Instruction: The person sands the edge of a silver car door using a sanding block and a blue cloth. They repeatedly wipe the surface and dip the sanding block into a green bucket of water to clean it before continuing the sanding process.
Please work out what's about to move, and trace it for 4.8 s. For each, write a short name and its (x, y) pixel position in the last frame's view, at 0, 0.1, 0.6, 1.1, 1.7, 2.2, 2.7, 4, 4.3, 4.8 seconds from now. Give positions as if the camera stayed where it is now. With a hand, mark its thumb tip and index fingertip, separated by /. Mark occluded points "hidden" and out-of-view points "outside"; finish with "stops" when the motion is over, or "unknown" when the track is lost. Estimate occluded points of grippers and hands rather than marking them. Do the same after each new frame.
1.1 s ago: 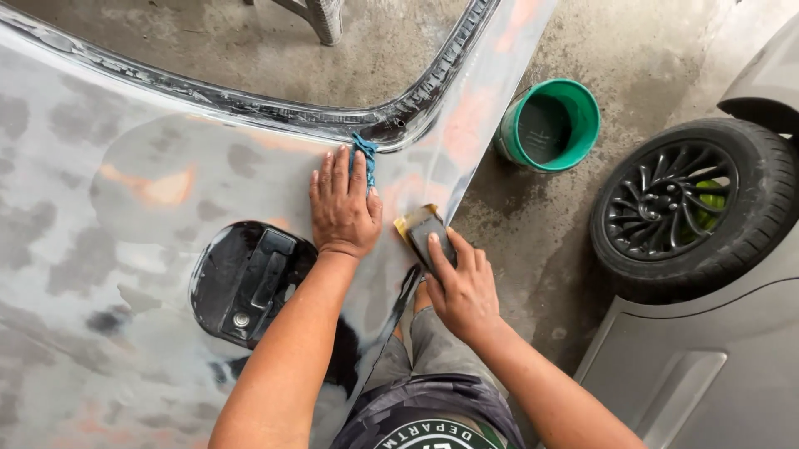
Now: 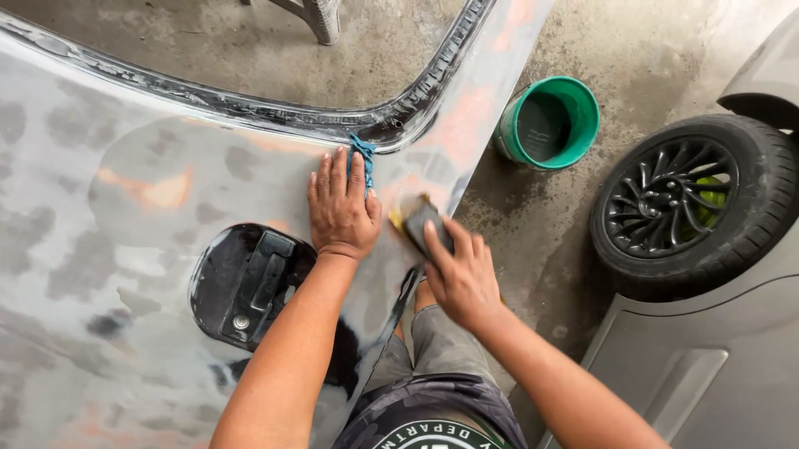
dark sanding block with yellow sandpaper: (427, 232) (428, 221) (413, 242) (419, 206) (426, 218) (438, 192) (436, 181) (419, 235) (481, 74) (443, 150)
right hand: (428, 269)/(428, 226) (438, 257)/(432, 216) (419, 283)/(414, 240) (425, 248)/(428, 203) (432, 255)/(434, 211) (442, 231)/(447, 188) (437, 219)/(443, 174) (427, 266)/(427, 222) (474, 112)/(490, 61) (457, 184)/(455, 145)

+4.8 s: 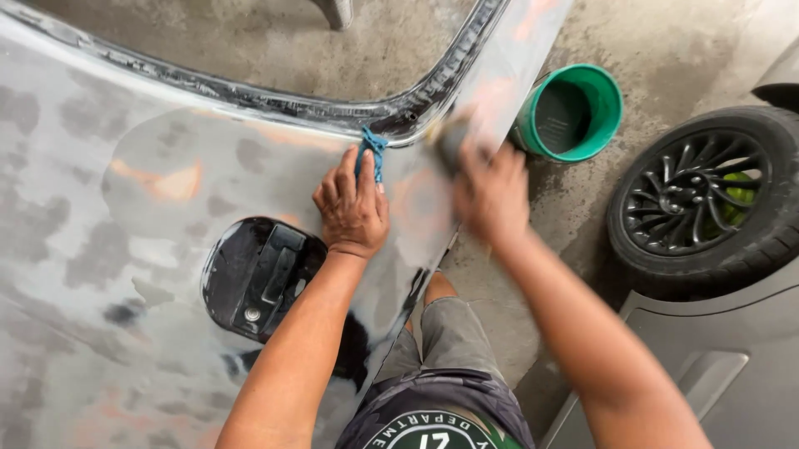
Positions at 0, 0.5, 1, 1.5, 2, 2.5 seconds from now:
dark sanding block with yellow sandpaper: (451, 147) (436, 218) (488, 217) (583, 143) (637, 96) (552, 133)
blue cloth: (372, 152) (371, 153) (397, 243) (496, 101) (539, 6) (430, 215)
left hand: (378, 190)/(366, 153) (378, 191)/(365, 154) (433, 266)/(404, 222) (525, 104)/(488, 60) (554, 28)/outside (450, 243)/(444, 202)
right hand: (465, 183)/(463, 143) (437, 251)/(446, 206) (483, 244)/(498, 198) (578, 175)/(591, 125) (627, 128)/(651, 77) (546, 163)/(559, 112)

